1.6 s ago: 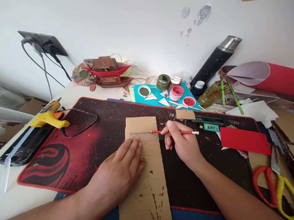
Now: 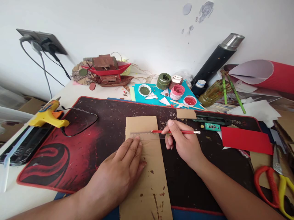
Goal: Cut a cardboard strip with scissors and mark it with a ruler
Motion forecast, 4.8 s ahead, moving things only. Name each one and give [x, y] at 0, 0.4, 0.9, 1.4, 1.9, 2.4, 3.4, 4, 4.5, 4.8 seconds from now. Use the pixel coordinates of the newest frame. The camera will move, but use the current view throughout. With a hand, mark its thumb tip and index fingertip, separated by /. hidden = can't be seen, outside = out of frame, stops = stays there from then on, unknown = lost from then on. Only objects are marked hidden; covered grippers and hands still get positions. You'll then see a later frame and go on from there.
red pencil: [175, 131] [175, 131] [176, 131] [175, 133] [175, 133] [174, 133] [175, 132] [171, 133] [165, 130] [164, 132]
right hand: [168, 119]/[163, 134] [168, 119]/[163, 134] [170, 119]/[163, 134] [169, 121]/[162, 135] [168, 121]/[161, 134] [166, 121]/[160, 135] [167, 120]/[161, 134] [165, 120]/[158, 134] [159, 118]/[154, 132] [158, 119]/[152, 134]

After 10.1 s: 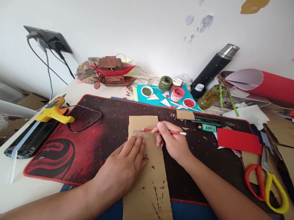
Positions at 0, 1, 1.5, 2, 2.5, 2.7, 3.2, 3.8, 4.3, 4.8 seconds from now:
red pencil: [164, 131] [175, 128] [166, 132] [176, 129] stops
right hand: [157, 121]/[152, 133] [170, 117]/[162, 128] [160, 123]/[154, 134] [171, 117]/[163, 129] stops

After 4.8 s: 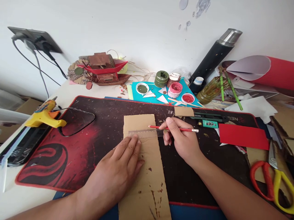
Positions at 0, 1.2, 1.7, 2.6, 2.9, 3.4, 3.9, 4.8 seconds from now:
red pencil: [173, 128] [182, 124] [183, 124] [181, 125] [181, 125] [182, 125] [185, 125] [182, 127]
clear plastic ruler: [150, 133] [149, 133] [149, 135] [149, 138] [149, 138] [148, 138] [151, 137] [149, 140]
left hand: [140, 159]/[141, 142] [139, 160]/[141, 143] [139, 160]/[142, 145] [136, 161]/[144, 150] [136, 161]/[144, 149] [140, 159]/[143, 149] [136, 146]/[136, 139] [133, 146]/[136, 143]
right hand: [166, 117]/[160, 129] [175, 109]/[172, 127] [177, 108]/[173, 128] [175, 109]/[171, 128] [177, 109]/[172, 128] [175, 110]/[171, 129] [181, 111]/[172, 127] [178, 113]/[170, 128]

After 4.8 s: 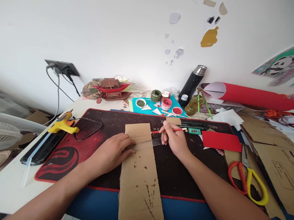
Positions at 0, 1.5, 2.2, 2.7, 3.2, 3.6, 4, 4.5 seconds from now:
left hand: [132, 148]/[134, 146] [133, 145]/[135, 144] [137, 155]/[141, 148] [137, 155]/[141, 144] stops
right hand: [164, 120]/[161, 133] [159, 123]/[156, 134] stops

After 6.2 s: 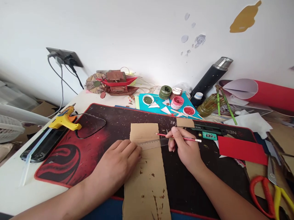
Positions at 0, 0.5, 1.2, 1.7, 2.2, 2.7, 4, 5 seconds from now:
red pencil: [178, 137] [178, 138] [178, 138] [178, 139] [178, 139] [179, 139] [154, 155] [155, 151]
clear plastic ruler: [153, 144] [150, 145] [149, 143] [148, 146] [152, 156] [147, 157] [138, 156] [138, 153]
left hand: [138, 153]/[141, 150] [128, 147]/[135, 147] [136, 150]/[136, 148] [133, 149]/[136, 147] [129, 153]/[136, 153] [132, 138]/[133, 132] [140, 134]/[137, 121] unknown
right hand: [172, 126]/[166, 138] [172, 127]/[166, 139] [171, 128]/[165, 140] [171, 128]/[165, 140] [172, 128]/[165, 140] [172, 128]/[166, 139] [144, 167]/[146, 157] [150, 158]/[147, 151]

